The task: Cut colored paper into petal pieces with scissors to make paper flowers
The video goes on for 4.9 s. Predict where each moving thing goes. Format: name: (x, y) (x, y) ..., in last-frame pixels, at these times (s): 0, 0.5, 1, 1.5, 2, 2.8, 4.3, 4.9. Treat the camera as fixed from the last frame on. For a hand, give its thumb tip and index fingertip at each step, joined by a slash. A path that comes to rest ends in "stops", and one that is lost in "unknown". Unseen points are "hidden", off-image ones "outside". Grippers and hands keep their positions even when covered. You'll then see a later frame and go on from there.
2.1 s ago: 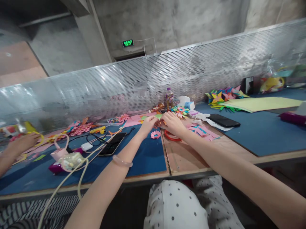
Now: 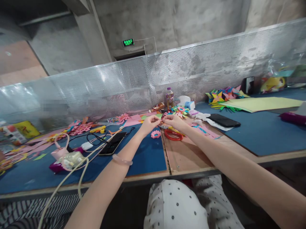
pink folded paper petal: (162, 120) (161, 119) (160, 118) (160, 119) (160, 120) (161, 123) (159, 126) (159, 126)
pink folded paper petal: hidden hidden hidden hidden hidden hidden (139, 138) (147, 126)
left hand: (162, 121)/(161, 122) (159, 120)/(158, 120) (159, 119)/(160, 119) (160, 120)/(160, 119) (160, 120)/(161, 119) (161, 121)/(162, 120) (144, 138)/(140, 138) (150, 124)/(152, 122)
right hand: (165, 122)/(163, 123) (164, 119)/(162, 115) (162, 120)/(159, 120) (162, 120)/(160, 120) (162, 120)/(161, 121) (163, 120)/(161, 121) (160, 124)/(161, 126) (159, 124)/(160, 125)

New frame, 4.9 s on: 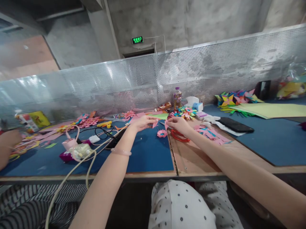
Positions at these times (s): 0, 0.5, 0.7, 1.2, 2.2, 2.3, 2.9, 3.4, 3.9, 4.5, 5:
pink folded paper petal: (155, 124) (157, 126) (157, 126) (163, 126) (162, 126) (157, 125) (152, 131) stops
left hand: (157, 122)/(159, 120) (159, 123)/(161, 122) (160, 122)/(160, 122) (166, 124)/(167, 124) (166, 122)/(166, 123) (161, 122)/(160, 124) (168, 118)/(168, 118) (168, 118)/(168, 117) (167, 118)/(168, 118) (167, 120)/(167, 119) (159, 121)/(159, 121)

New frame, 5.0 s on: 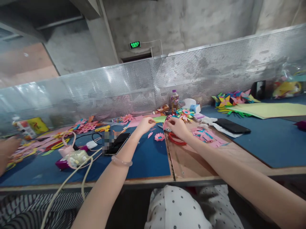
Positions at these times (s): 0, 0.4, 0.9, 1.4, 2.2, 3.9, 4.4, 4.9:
pink folded paper petal: (165, 126) (154, 130) (154, 132) stops
left hand: (156, 125)/(157, 124) (149, 129)/(149, 132) (150, 133)/(150, 131) (149, 131)/(150, 130) (151, 132)/(150, 132) (145, 122)/(147, 120) (147, 121)/(142, 119) unknown
right hand: (168, 123)/(166, 126) (156, 126)/(159, 129) (159, 131)/(155, 129) (154, 128)/(154, 128) (161, 130)/(158, 131) (187, 128)/(189, 129) (186, 130)/(189, 132) (181, 130)/(184, 131)

